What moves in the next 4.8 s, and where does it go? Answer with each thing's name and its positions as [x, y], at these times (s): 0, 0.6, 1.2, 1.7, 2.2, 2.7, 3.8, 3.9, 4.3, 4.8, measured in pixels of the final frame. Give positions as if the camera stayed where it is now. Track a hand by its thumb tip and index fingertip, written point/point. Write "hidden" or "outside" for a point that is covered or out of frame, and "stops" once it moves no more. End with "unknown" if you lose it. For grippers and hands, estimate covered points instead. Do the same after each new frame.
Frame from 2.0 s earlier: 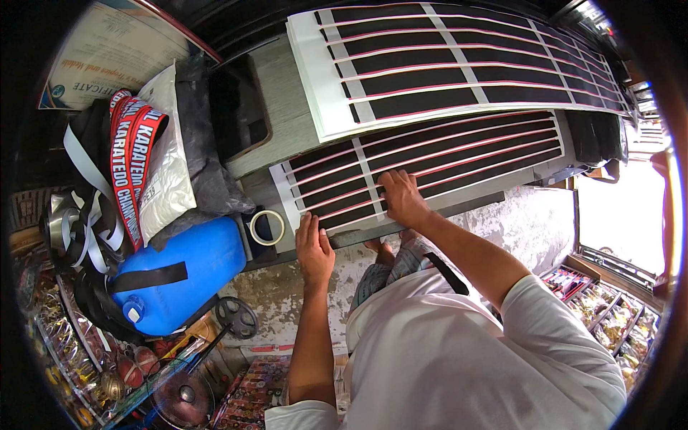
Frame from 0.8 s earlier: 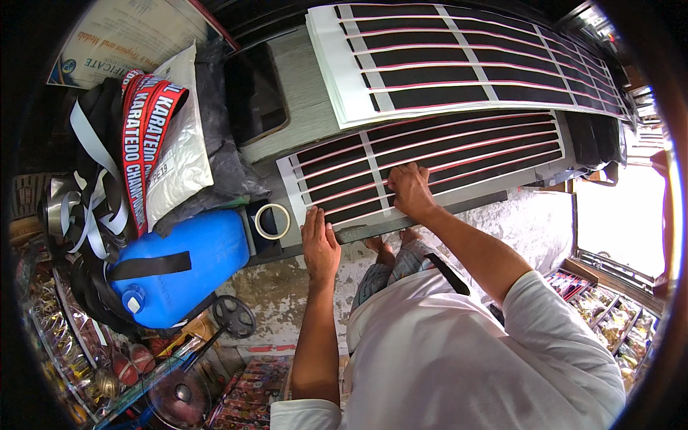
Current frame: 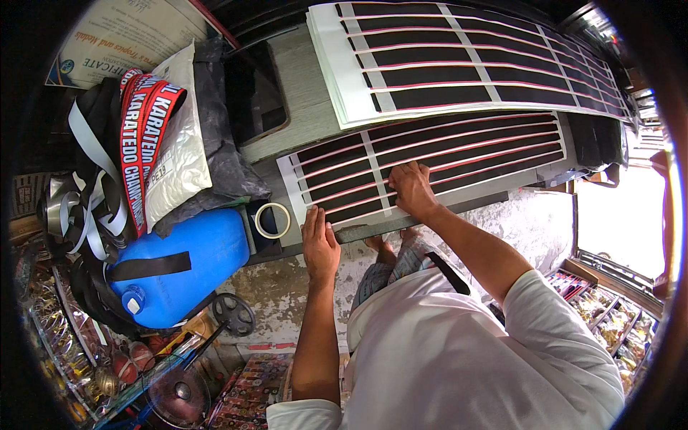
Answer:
left hand: [328, 224]/[322, 209] [330, 218]/[321, 204] [341, 218]/[325, 203] [338, 214]/[323, 201] [370, 208]/[352, 192] [355, 208]/[345, 195] [380, 192]/[375, 181] [380, 192]/[374, 182] [379, 193]/[373, 183] [367, 192]/[362, 182]
right hand: [399, 189]/[394, 182] [396, 182]/[394, 174] [404, 197]/[393, 184] [407, 206]/[393, 184] stops

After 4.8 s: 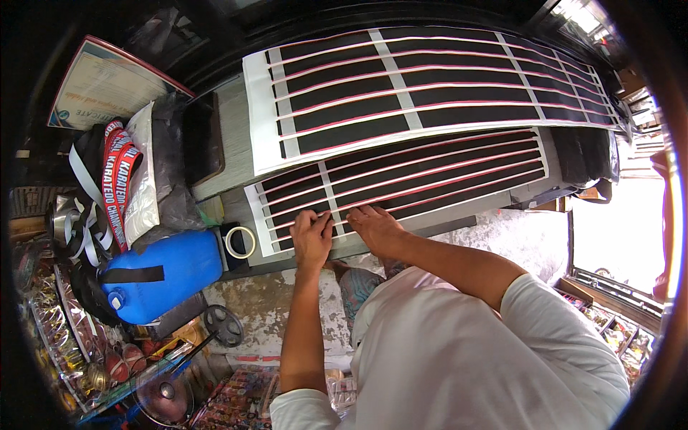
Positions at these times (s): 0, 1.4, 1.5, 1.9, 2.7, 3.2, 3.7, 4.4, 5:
left hand: [327, 222]/[322, 213] [276, 226]/[270, 220] [277, 225]/[270, 220] [283, 221]/[272, 221] [284, 222]/[271, 220] [284, 222]/[271, 220] [284, 222]/[271, 220] [298, 222]/[292, 212] [340, 208]/[337, 199]
right hand: [366, 236]/[350, 217] [350, 202]/[351, 195] [350, 201]/[352, 195] [355, 204]/[352, 196] [353, 199]/[352, 194] [353, 199]/[351, 189] [362, 217]/[351, 203] [367, 223]/[351, 202] [364, 223]/[350, 203]

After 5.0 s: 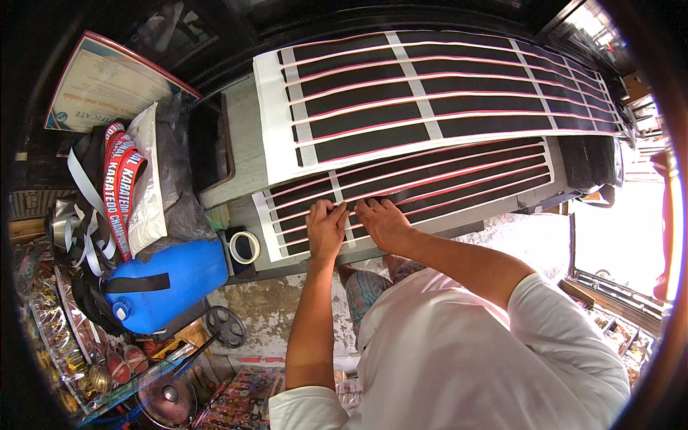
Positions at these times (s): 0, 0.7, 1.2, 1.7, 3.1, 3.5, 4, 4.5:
left hand: [350, 212]/[347, 203] [345, 216]/[338, 203] [359, 223]/[342, 205] [335, 223]/[319, 210] [290, 226]/[276, 211] unknown
right hand: [373, 227]/[359, 207] [372, 227]/[359, 208] [372, 228]/[359, 208] [374, 229]/[359, 208] [386, 191]/[391, 183] [386, 190]/[390, 181] [384, 184]/[388, 173] [385, 188]/[391, 180]

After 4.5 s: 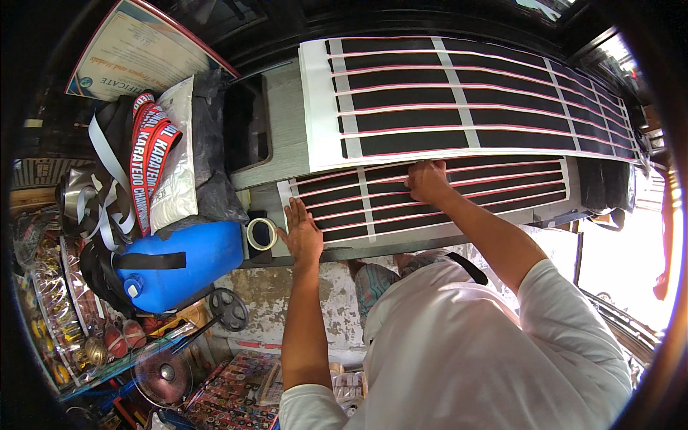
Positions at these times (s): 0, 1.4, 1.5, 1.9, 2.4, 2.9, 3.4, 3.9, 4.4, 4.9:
left hand: [309, 215]/[298, 200] [309, 215]/[298, 199] [309, 215]/[298, 199] [308, 215]/[298, 200] [313, 213]/[297, 199] [369, 212]/[357, 191] [369, 211]/[357, 191] [346, 213]/[332, 196] [333, 211]/[321, 198] [295, 206]/[277, 203]
right hand: [407, 187]/[414, 180] [408, 184]/[414, 176] [407, 184]/[413, 176] [407, 185]/[414, 175] [410, 184]/[407, 171] [411, 189]/[404, 174] [391, 212]/[379, 192] [392, 214]/[380, 193] [391, 215]/[378, 193] [391, 221]/[376, 197]

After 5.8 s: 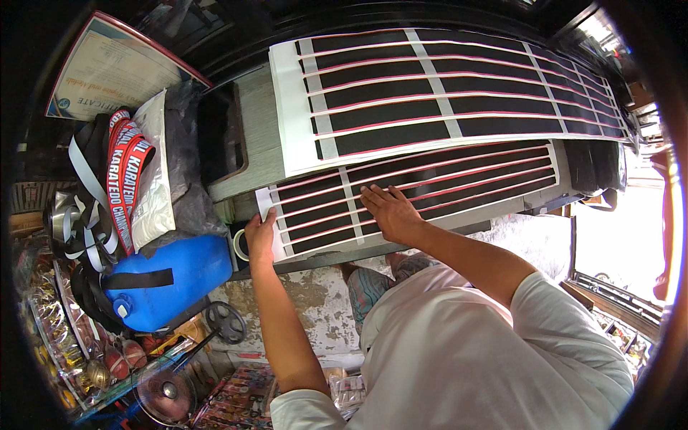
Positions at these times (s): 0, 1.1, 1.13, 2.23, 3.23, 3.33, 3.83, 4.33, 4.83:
left hand: [275, 208]/[273, 208] [285, 219]/[282, 220] [282, 219]/[279, 222] [347, 208]/[340, 193] [344, 214]/[342, 198] [345, 214]/[341, 198] [343, 214]/[341, 197] [345, 214]/[341, 197] [350, 198]/[349, 188]
right hand: [383, 220]/[364, 197] [365, 174]/[363, 164] [367, 175]/[365, 166] [369, 208]/[360, 191] [371, 214]/[360, 197] stops

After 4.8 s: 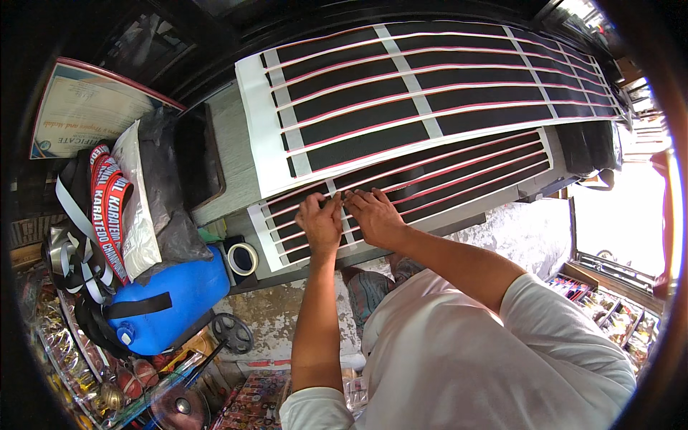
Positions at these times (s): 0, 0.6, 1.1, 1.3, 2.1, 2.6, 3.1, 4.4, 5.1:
left hand: [340, 203]/[338, 193] [340, 214]/[335, 199] [301, 218]/[282, 207] [286, 221]/[267, 208] [308, 211]/[284, 193] [309, 217]/[284, 199] [335, 212]/[314, 193] [340, 200]/[328, 182] [332, 190]/[332, 182]
right hand: [363, 222]/[347, 200] [364, 223]/[347, 200] [368, 223]/[349, 200] [368, 224]/[349, 200] [335, 173]/[328, 158] [361, 191]/[352, 172] [360, 210]/[350, 188] [356, 209]/[340, 185] [358, 211]/[341, 185]

